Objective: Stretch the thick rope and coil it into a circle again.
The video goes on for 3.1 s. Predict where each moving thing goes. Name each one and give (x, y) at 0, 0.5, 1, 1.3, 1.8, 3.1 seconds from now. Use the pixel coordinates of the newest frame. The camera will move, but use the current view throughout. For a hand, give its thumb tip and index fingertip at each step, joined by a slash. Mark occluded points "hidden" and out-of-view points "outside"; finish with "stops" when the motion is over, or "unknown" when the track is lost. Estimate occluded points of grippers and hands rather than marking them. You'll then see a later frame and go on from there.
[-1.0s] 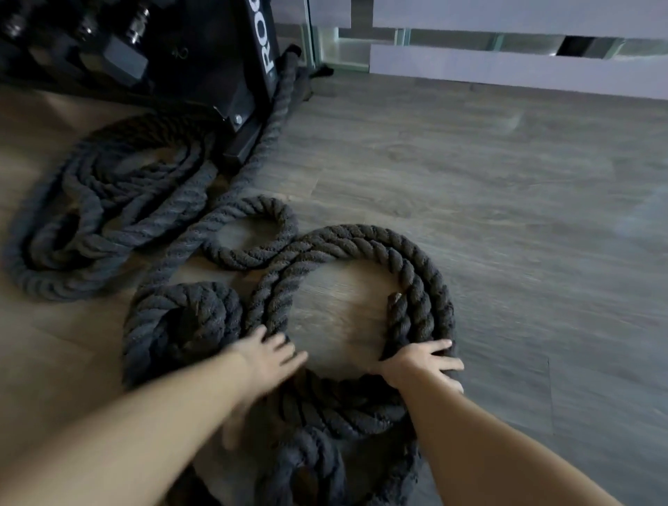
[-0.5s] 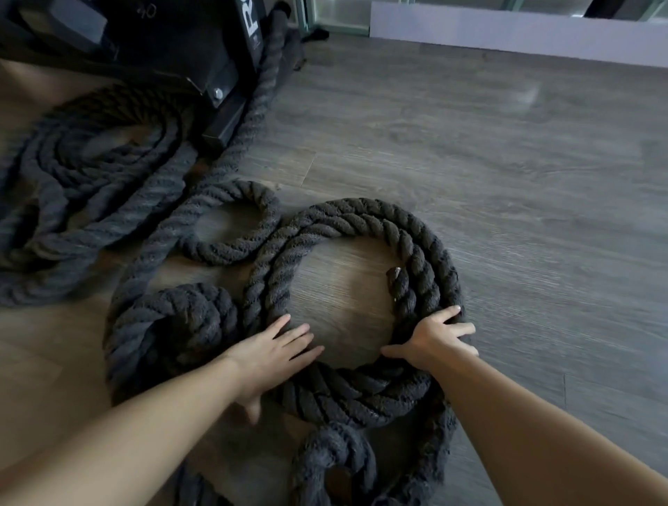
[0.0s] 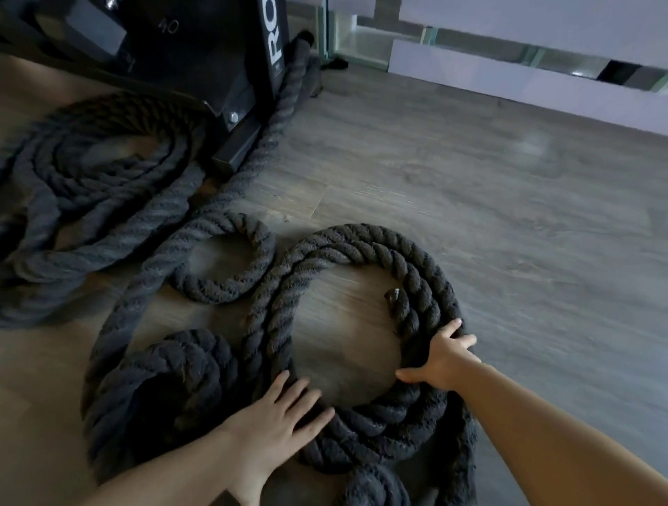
thick black battle rope: (308, 349) (306, 313) (328, 288) (338, 272) (336, 269) (366, 246)
left hand: (282, 476)/(337, 399) (261, 435)/(327, 365) (367, 397)/(370, 327) (403, 377)/(378, 306) (262, 405)/(287, 305) (338, 320)/(335, 242)
right hand: (391, 374)/(454, 317) (411, 294)/(437, 236) (404, 238)/(396, 203) (312, 293)/(342, 258) (302, 263)/(339, 252) (324, 314)/(346, 287)

